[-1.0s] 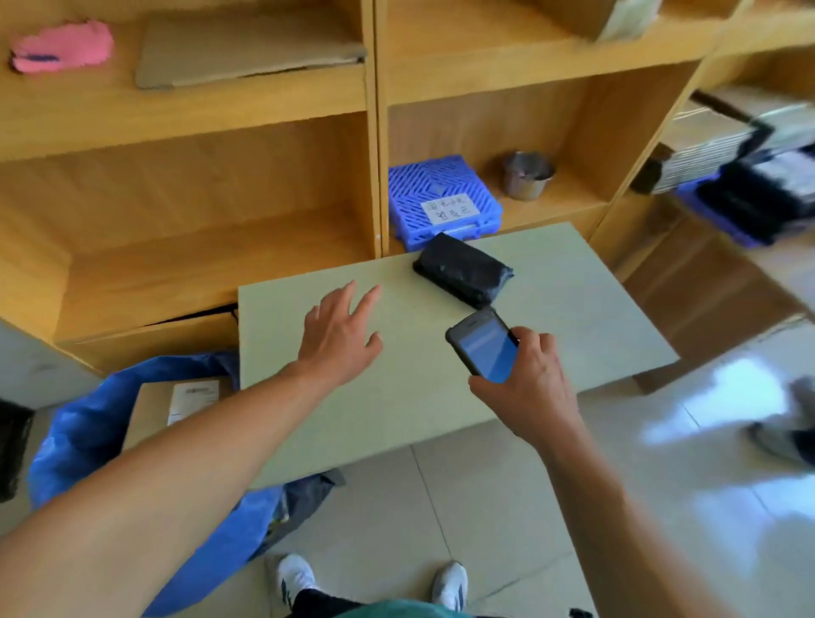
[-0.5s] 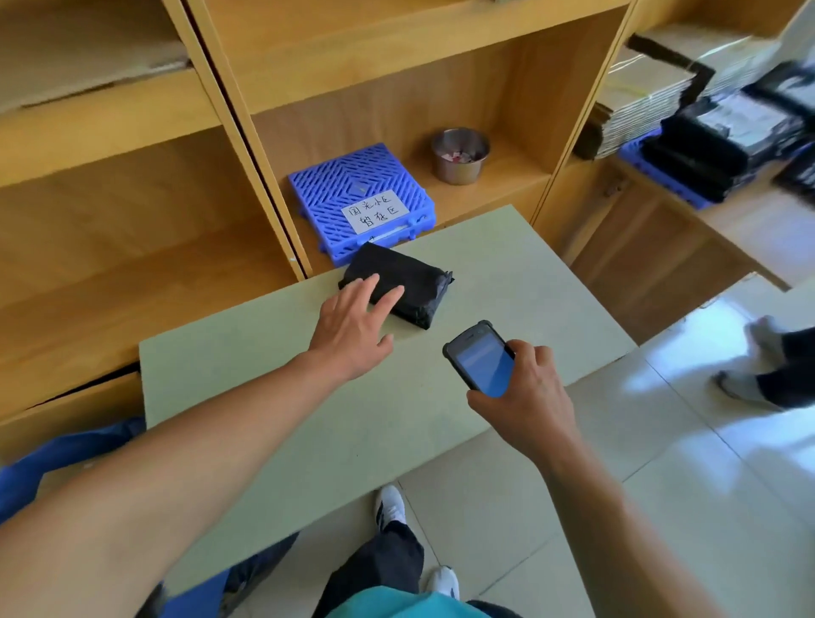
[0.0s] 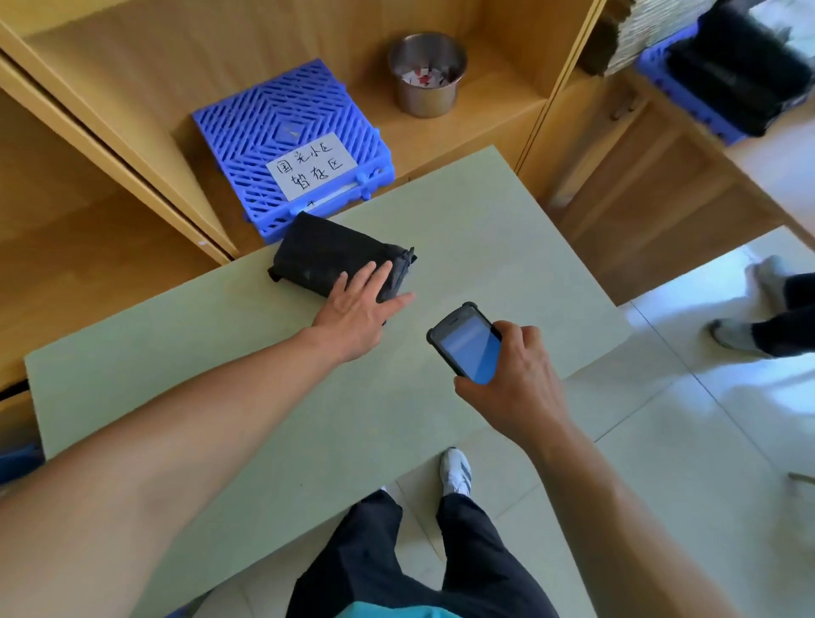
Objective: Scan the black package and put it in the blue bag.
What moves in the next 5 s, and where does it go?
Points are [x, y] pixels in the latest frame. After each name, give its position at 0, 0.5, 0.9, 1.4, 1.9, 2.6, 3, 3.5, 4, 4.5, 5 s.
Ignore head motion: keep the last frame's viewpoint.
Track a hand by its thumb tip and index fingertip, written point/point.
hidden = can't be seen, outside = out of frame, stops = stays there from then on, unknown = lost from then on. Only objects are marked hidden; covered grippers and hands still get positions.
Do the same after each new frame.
black plastic-wrapped package: [339, 259] [341, 253] [339, 232] [351, 235] [333, 246] outside outside outside outside outside outside
black smartphone scanner: [469, 345] [514, 332] [501, 293] [501, 276] [496, 312] [205, 447] outside outside outside outside outside
left hand: [372, 321]/[407, 289] [378, 299]/[375, 303] [334, 212]/[340, 206] [280, 168]/[286, 161] [257, 184]/[261, 171] outside outside outside outside outside outside
right hand: [459, 378]/[494, 329] [507, 360]/[535, 317] [492, 327]/[524, 274] [498, 318]/[524, 260] [497, 356]/[521, 298] [224, 501]/[223, 399] outside outside outside outside outside

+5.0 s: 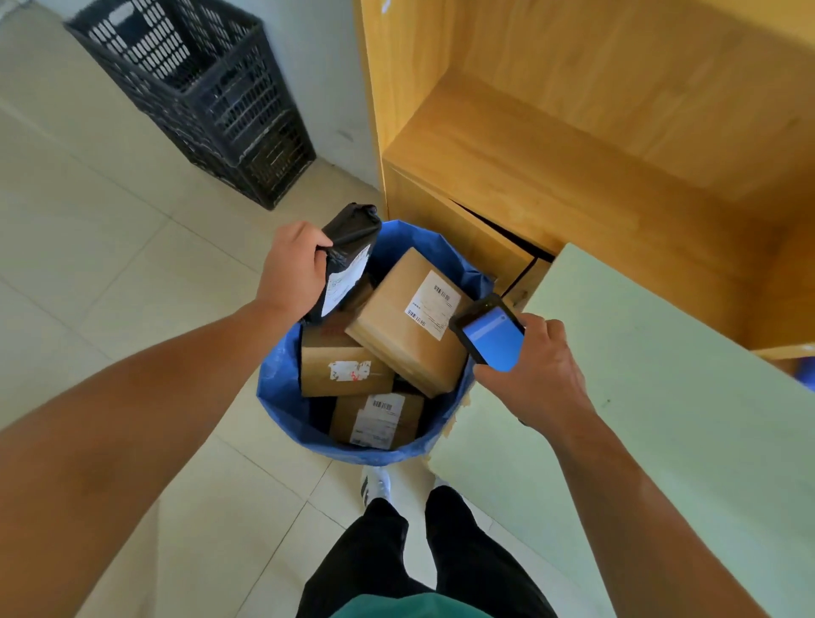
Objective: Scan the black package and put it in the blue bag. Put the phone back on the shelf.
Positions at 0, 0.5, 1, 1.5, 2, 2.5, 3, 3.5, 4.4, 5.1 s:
black plastic-wrapped package: [341, 262] [370, 257] [376, 249] [373, 256] [347, 269] [365, 368] [375, 406] [375, 406] [375, 406] hidden
black smartphone scanner: [493, 336] [500, 338] [502, 341] [504, 350] [468, 337] [479, 375] [480, 376] [488, 373] outside outside
left hand: [311, 251]/[321, 249] [355, 298]/[364, 275] [369, 255]/[368, 216] [373, 233]/[371, 228] [329, 253]/[321, 252] [342, 324]/[342, 332] [294, 408]/[293, 410] [343, 358]/[350, 321] outside outside
right hand: [480, 369]/[518, 326] [489, 368]/[523, 331] [489, 368]/[523, 334] [491, 375]/[523, 344] [452, 369]/[498, 317] [461, 408]/[507, 354] [468, 412]/[507, 362] [472, 407]/[518, 355] outside outside

